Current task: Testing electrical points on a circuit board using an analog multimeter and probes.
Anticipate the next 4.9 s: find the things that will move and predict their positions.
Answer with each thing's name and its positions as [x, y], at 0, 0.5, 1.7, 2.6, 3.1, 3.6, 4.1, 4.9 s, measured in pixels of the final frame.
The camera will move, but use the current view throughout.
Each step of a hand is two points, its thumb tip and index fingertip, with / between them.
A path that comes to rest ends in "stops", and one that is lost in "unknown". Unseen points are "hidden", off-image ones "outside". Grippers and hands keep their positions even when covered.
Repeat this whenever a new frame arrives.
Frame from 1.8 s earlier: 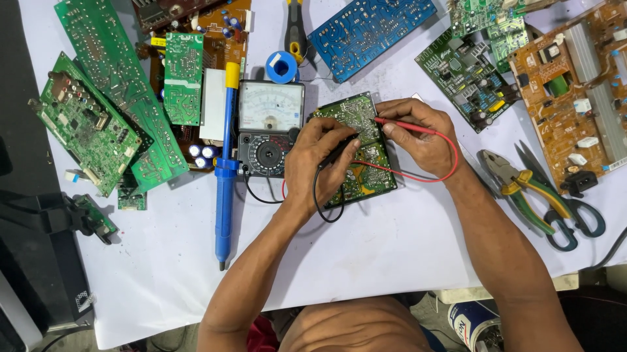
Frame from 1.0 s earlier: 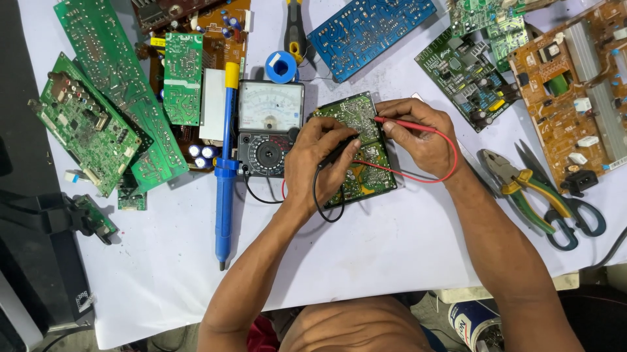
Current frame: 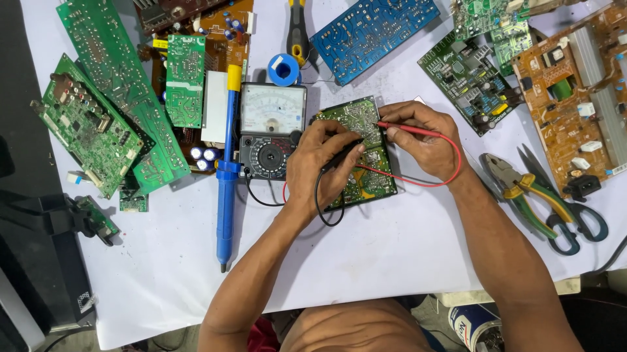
left hand: [363, 145]/[359, 137] [365, 143]/[361, 135] [362, 142]/[359, 132] [357, 137]/[356, 129] stops

